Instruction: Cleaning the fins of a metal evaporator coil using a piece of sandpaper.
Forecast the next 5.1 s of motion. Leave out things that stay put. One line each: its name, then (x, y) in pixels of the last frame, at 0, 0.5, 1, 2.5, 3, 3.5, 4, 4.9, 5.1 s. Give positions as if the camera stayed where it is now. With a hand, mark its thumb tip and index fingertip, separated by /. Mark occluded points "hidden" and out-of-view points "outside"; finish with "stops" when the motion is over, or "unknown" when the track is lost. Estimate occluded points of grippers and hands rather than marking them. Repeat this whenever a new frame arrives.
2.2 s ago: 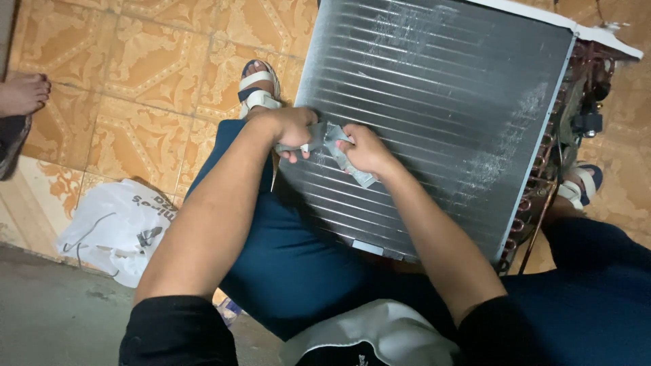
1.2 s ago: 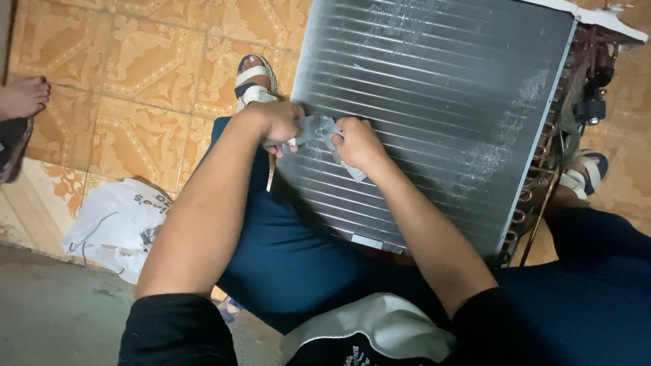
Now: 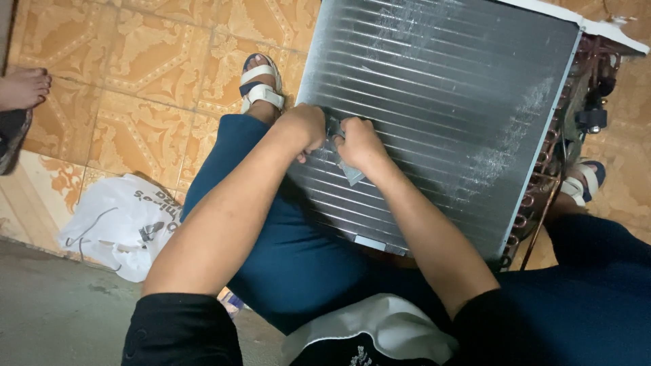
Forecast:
dark grey sandpaper strip: (329, 129) (322, 132) (345, 125) (307, 117) (307, 117) (309, 139) (303, 136) stops
light grey folded sandpaper: (345, 160) (349, 158) (350, 167) (363, 149) (370, 148) (348, 165) (343, 172) (331, 166) (328, 166)
left hand: (310, 143)/(308, 146) (311, 134)/(308, 148) (336, 124)/(340, 113) (285, 134)/(300, 110) (287, 127)/(299, 109) (301, 143)/(303, 131) (286, 140)/(288, 136) stops
right hand: (338, 140)/(343, 133) (335, 138)/(340, 132) (339, 146)/(336, 149) (359, 140)/(369, 133) (369, 136)/(384, 121) (341, 157)/(344, 135) (335, 159)/(341, 153) (322, 154)/(325, 144) (320, 156)/(323, 147)

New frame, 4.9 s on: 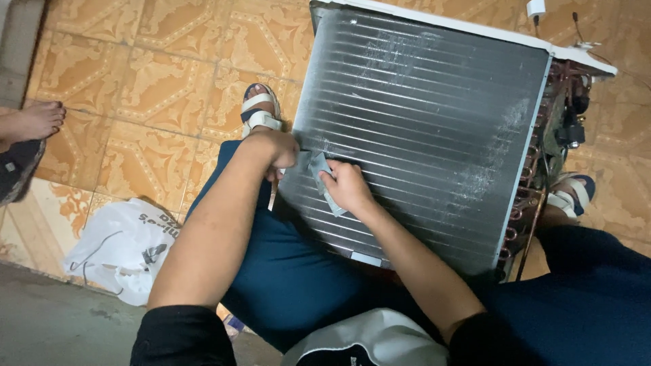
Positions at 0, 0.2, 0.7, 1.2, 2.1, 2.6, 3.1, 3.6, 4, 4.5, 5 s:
light grey folded sandpaper: (328, 186) (325, 186) (327, 184) (327, 184) (329, 184) (329, 184) (329, 185) (330, 183) (326, 185) (344, 172) (346, 177)
left hand: (285, 161)/(291, 154) (284, 164)/(290, 158) (283, 162)/(286, 160) (284, 159)/(285, 163) (290, 159)/(285, 168) (288, 160)/(283, 172) (286, 159)/(283, 169) (289, 157)/(287, 172) (292, 160)/(292, 155) (283, 153)/(286, 148) (293, 155)/(296, 144)
right hand: (319, 176)/(322, 166) (317, 177)/(320, 168) (319, 174)/(321, 165) (317, 175)/(320, 165) (317, 175)/(319, 165) (320, 175)/(320, 164) (319, 175)/(321, 164) (319, 173)/(321, 162) (314, 176)/(314, 165) (335, 162)/(335, 148) (336, 167)/(338, 155)

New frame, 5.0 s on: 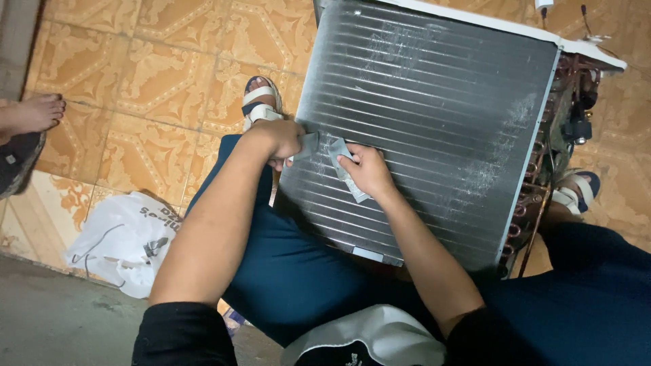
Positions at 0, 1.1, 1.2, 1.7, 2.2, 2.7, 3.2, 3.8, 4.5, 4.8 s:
light grey folded sandpaper: (348, 171) (344, 168) (344, 168) (344, 166) (344, 166) (344, 163) (345, 161) (344, 166) (356, 160) (355, 165)
left hand: (295, 149)/(298, 138) (303, 145)/(300, 152) (303, 146)/(301, 156) (301, 144)/(299, 159) (301, 145)/(300, 158) (302, 144)/(300, 160) (301, 146)/(300, 162) (306, 146)/(311, 139) (300, 138)/(301, 128) (300, 141)/(299, 132)
right hand: (338, 161)/(340, 149) (333, 157)/(334, 146) (332, 158)/(333, 146) (335, 155)/(336, 142) (334, 156)/(336, 142) (336, 153)/(338, 142) (332, 150)/(335, 139) (331, 157)/(329, 144) (347, 150)/(346, 136) (345, 158)/(347, 146)

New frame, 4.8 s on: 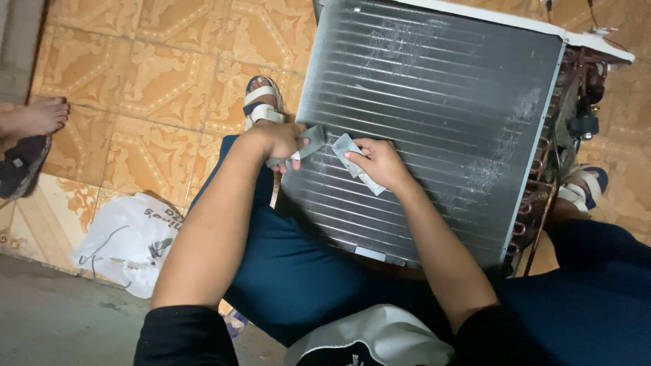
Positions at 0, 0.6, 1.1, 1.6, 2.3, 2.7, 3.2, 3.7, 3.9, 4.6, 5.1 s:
dark grey sandpaper strip: (309, 142) (308, 153) (306, 157) (308, 158) (311, 158) (313, 153) (312, 151) (319, 139) (322, 140) (321, 136) (314, 139)
light grey folded sandpaper: (357, 165) (355, 167) (346, 177) (346, 178) (342, 181) (355, 161) (353, 178) (356, 172) (349, 171) stops
left hand: (300, 142)/(300, 132) (299, 150)/(300, 140) (301, 154)/(301, 145) (304, 155)/(301, 148) (305, 159)/(305, 157) (304, 155)/(306, 149) (305, 152)/(304, 146) (306, 146)/(305, 148) (310, 148)/(304, 165) (298, 145)/(298, 160) (301, 147)/(296, 160)
right hand: (346, 158)/(348, 146) (345, 160)/(347, 151) (334, 167)/(338, 160) (333, 167)/(336, 162) (331, 169)/(335, 162) (352, 147)/(353, 139) (341, 166)/(342, 158) (348, 159)/(346, 152) (343, 157)/(344, 150) (340, 154)/(345, 147) (338, 155)/(338, 147)

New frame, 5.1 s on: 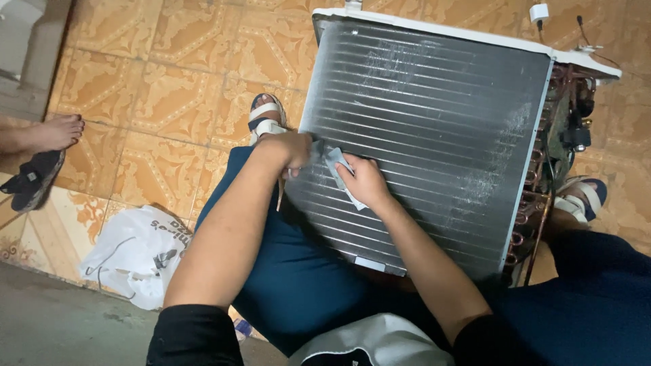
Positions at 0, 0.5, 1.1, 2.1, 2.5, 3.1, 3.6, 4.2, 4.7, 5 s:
left hand: (304, 158)/(299, 171) (304, 161)/(301, 166) (306, 161)/(302, 169) (308, 161)/(309, 154) (308, 161)/(309, 160) (305, 163)/(306, 163) (305, 163)/(303, 169) stops

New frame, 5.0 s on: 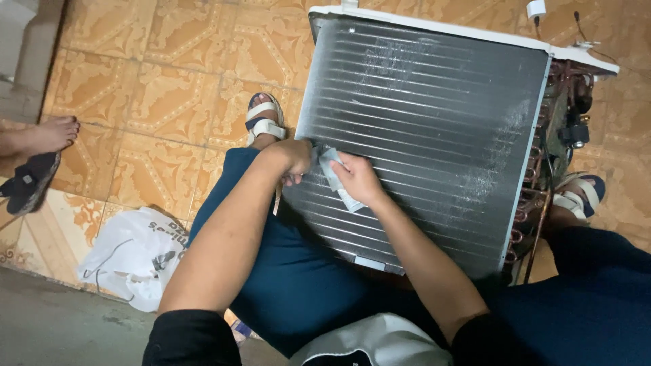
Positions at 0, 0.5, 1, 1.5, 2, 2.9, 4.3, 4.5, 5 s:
dark grey sandpaper strip: (314, 156) (310, 150) (307, 171) (309, 170) (314, 169) (312, 163) (315, 169) stops
light grey folded sandpaper: (341, 181) (350, 175) (346, 192) stops
left hand: (301, 165)/(299, 170) (296, 160)/(296, 166) (295, 167)/(296, 166) (300, 167)/(295, 170) (303, 171)/(295, 181) (298, 167)/(292, 174) (302, 172)/(295, 188) stops
right hand: (332, 166)/(328, 157) (342, 160)/(342, 150) (332, 179)/(335, 175) (329, 182)/(332, 180) (327, 180)/(334, 182) (329, 179)/(334, 183) stops

